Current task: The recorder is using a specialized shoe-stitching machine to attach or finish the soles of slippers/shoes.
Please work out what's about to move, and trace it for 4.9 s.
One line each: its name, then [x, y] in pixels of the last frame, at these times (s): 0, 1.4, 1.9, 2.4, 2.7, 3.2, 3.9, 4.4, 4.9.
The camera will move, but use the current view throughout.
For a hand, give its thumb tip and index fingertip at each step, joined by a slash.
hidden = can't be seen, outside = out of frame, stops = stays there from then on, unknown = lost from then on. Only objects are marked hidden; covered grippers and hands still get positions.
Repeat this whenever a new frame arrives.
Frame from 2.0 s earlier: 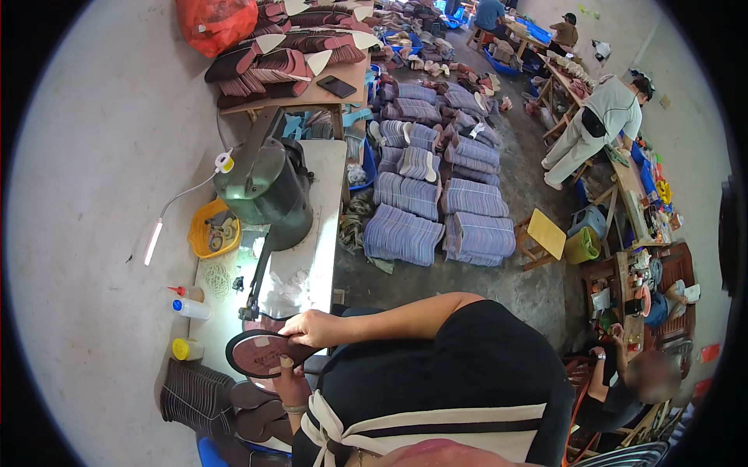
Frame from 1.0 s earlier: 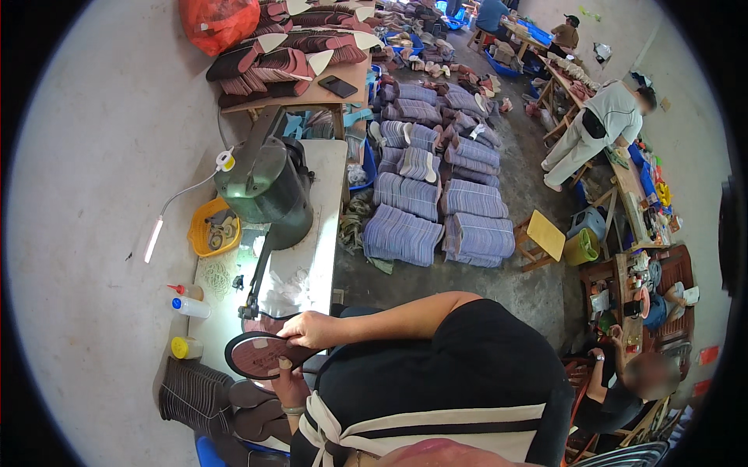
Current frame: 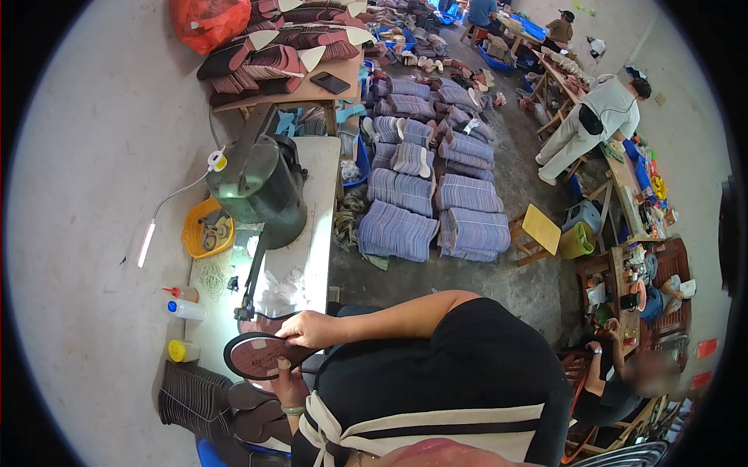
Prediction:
pink slipper sole with dark edging: [271, 354] [271, 354] [268, 354] [268, 353] [265, 344] [271, 341] [254, 346] [236, 310] [241, 301]
left hand: [280, 361]/[271, 346] [279, 361]/[270, 346] [276, 361]/[266, 346] [275, 360]/[266, 345] [265, 365]/[260, 346] [247, 363]/[255, 347] [265, 346]/[269, 346] [238, 310]/[242, 308] [226, 301]/[230, 308]
right hand: [291, 345]/[276, 339] [291, 346]/[275, 340] [289, 346]/[274, 341] [289, 345]/[275, 340] [287, 338]/[275, 331] [287, 339]/[276, 331] [264, 335]/[258, 327] [260, 321]/[239, 298] [266, 299]/[272, 316]

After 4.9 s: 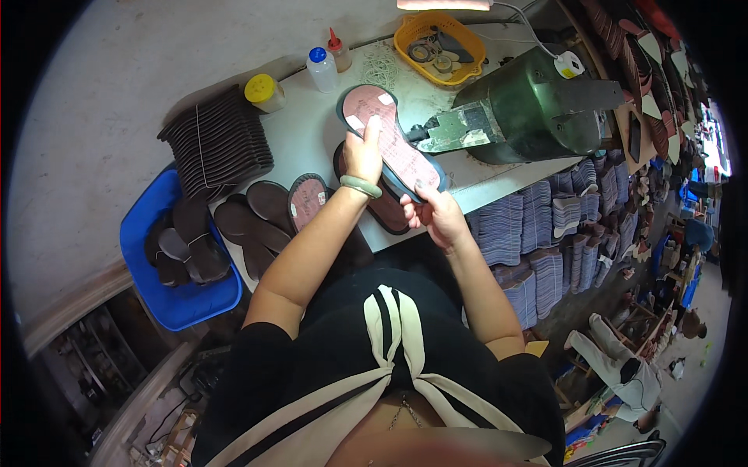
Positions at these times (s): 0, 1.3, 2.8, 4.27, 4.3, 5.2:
pink slipper sole with dark edging: [390, 145] [350, 193] [381, 148] [383, 190] [384, 191] [384, 158]
left hand: [376, 122]/[364, 125] [386, 148]/[388, 132] [350, 97]/[327, 87] [385, 151]/[373, 134] [387, 150]/[373, 135] [369, 117]/[342, 104]
right hand: [419, 186]/[400, 201] [403, 152]/[396, 171] [394, 183]/[385, 189] [394, 190]/[387, 193] [389, 205]/[381, 201] [398, 186]/[393, 175]

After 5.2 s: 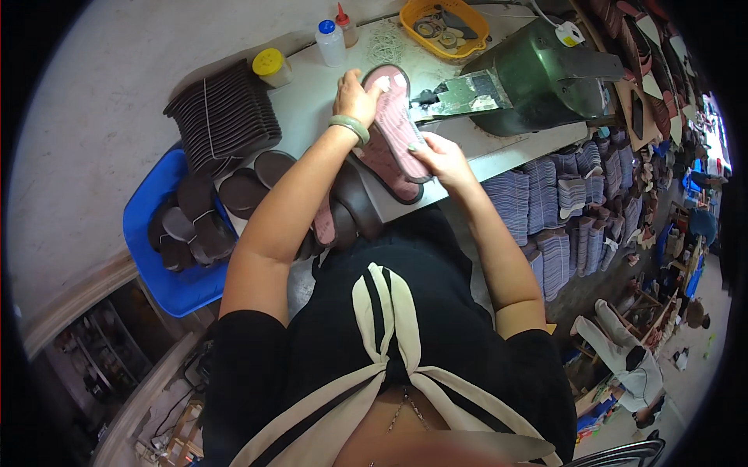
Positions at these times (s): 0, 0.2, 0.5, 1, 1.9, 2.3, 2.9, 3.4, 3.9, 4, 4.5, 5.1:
pink slipper sole with dark edging: [396, 123] [328, 112] [294, 192] [302, 192] stops
pink slipper sole with dark edging: [383, 163] [383, 163] [395, 160] [383, 163] [351, 181] [369, 193] [398, 164] [388, 182] [380, 137] [379, 130] [407, 108] [376, 89]
left hand: [381, 85]/[354, 73] [344, 110]/[320, 88] [276, 164]/[250, 155] [331, 183]/[327, 168] [321, 171]/[328, 169] [327, 181]/[336, 172] [319, 157]/[330, 150] [347, 182]/[353, 187] [381, 148]/[383, 139] [383, 135]/[382, 124] [394, 93]/[389, 100] [400, 104]/[401, 95]
right hand: [411, 148]/[405, 139] [351, 174]/[354, 153] [359, 172]/[353, 155] [367, 172]/[361, 157] [346, 189]/[347, 158] [347, 181]/[347, 173] [384, 150]/[379, 140] [375, 175]/[373, 162] [385, 191]/[404, 137] [392, 183]/[407, 131] [447, 146]/[428, 148] [410, 120]/[396, 136]

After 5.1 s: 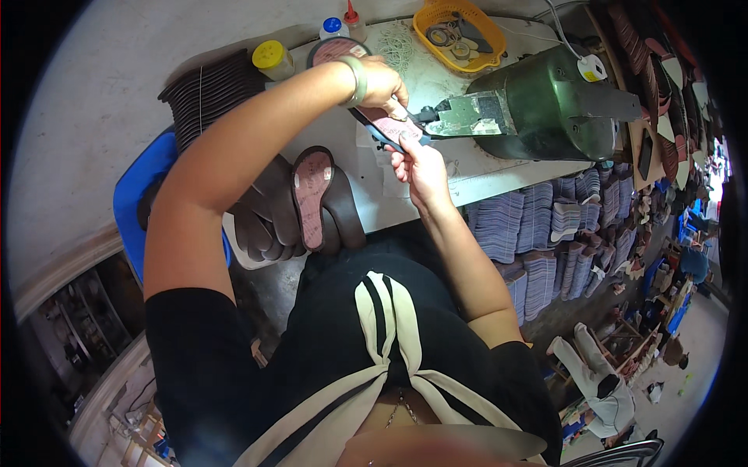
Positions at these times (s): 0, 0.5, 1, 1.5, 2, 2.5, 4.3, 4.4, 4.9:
pink slipper sole with dark edging: [372, 103] [357, 138] [359, 178] [416, 174] [401, 137] [384, 125] [401, 148] [402, 144] [393, 130]
left hand: [398, 118]/[401, 107] [393, 127]/[405, 115] [395, 129]/[395, 112] [402, 122]/[384, 113] [386, 83]/[368, 74] [392, 107]/[395, 76] [395, 107]/[368, 94] [394, 99]/[367, 89] [385, 83]/[373, 85]
right hand: [405, 136]/[389, 150] [411, 134]/[405, 151] [412, 136]/[405, 154] [409, 234]/[394, 230] [398, 190]/[386, 188] [399, 159]/[386, 166] [412, 179]/[405, 163] [418, 172]/[410, 158] [393, 155]/[396, 145]

